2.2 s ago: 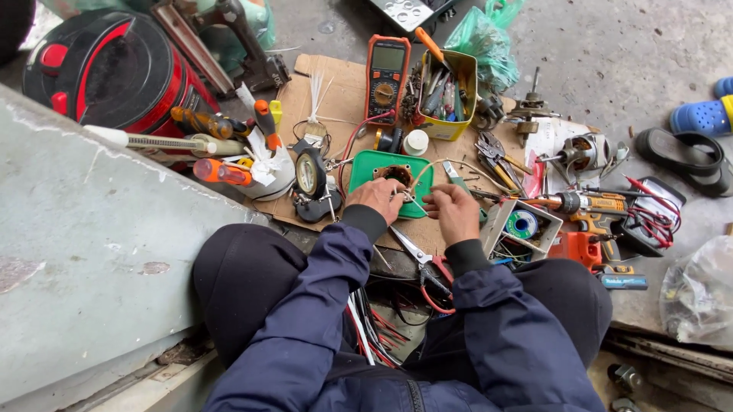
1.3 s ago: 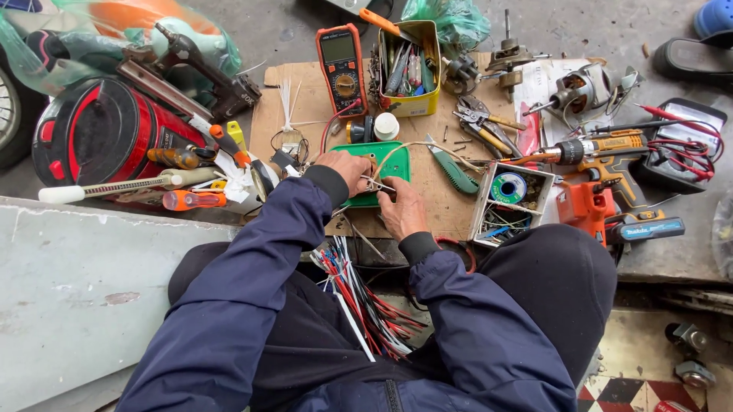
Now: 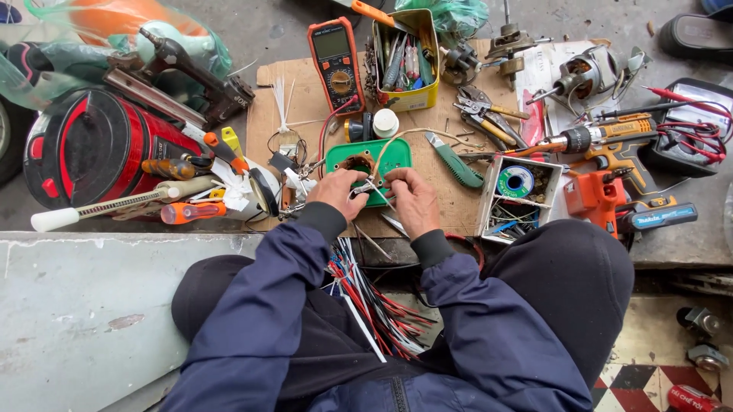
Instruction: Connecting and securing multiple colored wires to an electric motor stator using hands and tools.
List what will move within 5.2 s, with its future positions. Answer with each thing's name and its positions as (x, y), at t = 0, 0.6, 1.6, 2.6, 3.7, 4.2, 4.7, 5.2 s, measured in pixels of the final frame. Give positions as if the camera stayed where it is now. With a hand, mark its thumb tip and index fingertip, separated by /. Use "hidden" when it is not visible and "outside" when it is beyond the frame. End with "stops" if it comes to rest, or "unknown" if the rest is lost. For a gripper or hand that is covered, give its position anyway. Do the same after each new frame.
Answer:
left hand: (363, 197)/(365, 176) (366, 191)/(366, 180) (381, 192)/(379, 195) (355, 196)/(345, 184) (369, 185)/(366, 178) (372, 184)/(371, 181) (376, 182)/(375, 175) (374, 182)/(372, 175)
right hand: (396, 184)/(386, 179) (370, 192)/(371, 189) (373, 196)/(375, 207) (376, 194)/(380, 205) (384, 202)/(388, 211) (361, 175)/(365, 185) (392, 202)/(394, 215) (384, 187)/(387, 197)

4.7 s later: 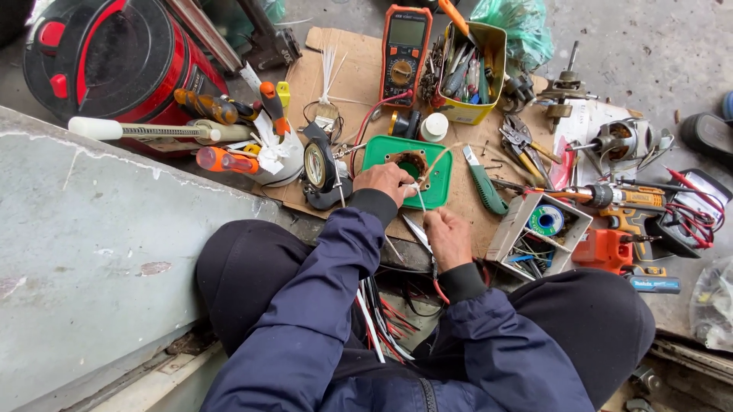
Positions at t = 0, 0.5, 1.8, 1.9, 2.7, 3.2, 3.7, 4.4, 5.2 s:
red-handled scissors: (434, 259) (434, 259) (434, 259) (434, 259) (434, 259) (434, 259) (434, 259) (447, 263) (439, 277)
motor stator with copper windings and wires: (405, 169) (404, 169) (405, 167) (404, 169) (403, 165) (397, 160) (394, 160) (417, 169) (416, 165)
white zip tie: (420, 199) (415, 190) (426, 195) (427, 197) (413, 185) (408, 187) hidden hidden hidden
left hand: (411, 190)/(410, 182) (411, 189)/(409, 182) (415, 192)/(413, 183) (415, 192)/(414, 185) (416, 188)/(414, 181) (411, 182)/(408, 183) (413, 181)/(411, 181) (429, 197)/(423, 182) (431, 187)/(423, 176)
right hand: (425, 215)/(423, 229) (420, 198)/(416, 207) (435, 197)/(433, 188) (434, 198)/(433, 187) (427, 171)/(428, 188) (410, 150)/(408, 165) (408, 144)/(406, 161) (443, 283)/(459, 265) (436, 296)/(437, 296)

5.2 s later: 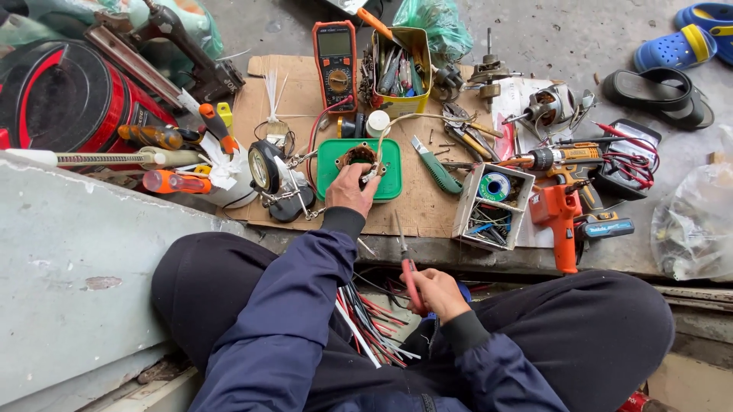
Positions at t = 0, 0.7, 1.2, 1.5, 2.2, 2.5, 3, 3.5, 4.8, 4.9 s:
red-handled scissors: (407, 261) (411, 231) (392, 230) (390, 230) (389, 227) (390, 231) (389, 229) (391, 227) (384, 233) (384, 231)
left hand: (379, 179)/(369, 170) (371, 164)/(367, 176) stops
right hand: (408, 279)/(411, 282) (418, 223)/(396, 248) (411, 227)/(380, 253) (410, 228)/(380, 254) (405, 221)/(382, 247) (385, 236)/(380, 252) (386, 236)/(381, 251) (385, 233)/(383, 250) (395, 230)/(372, 258) (394, 226)/(371, 255)

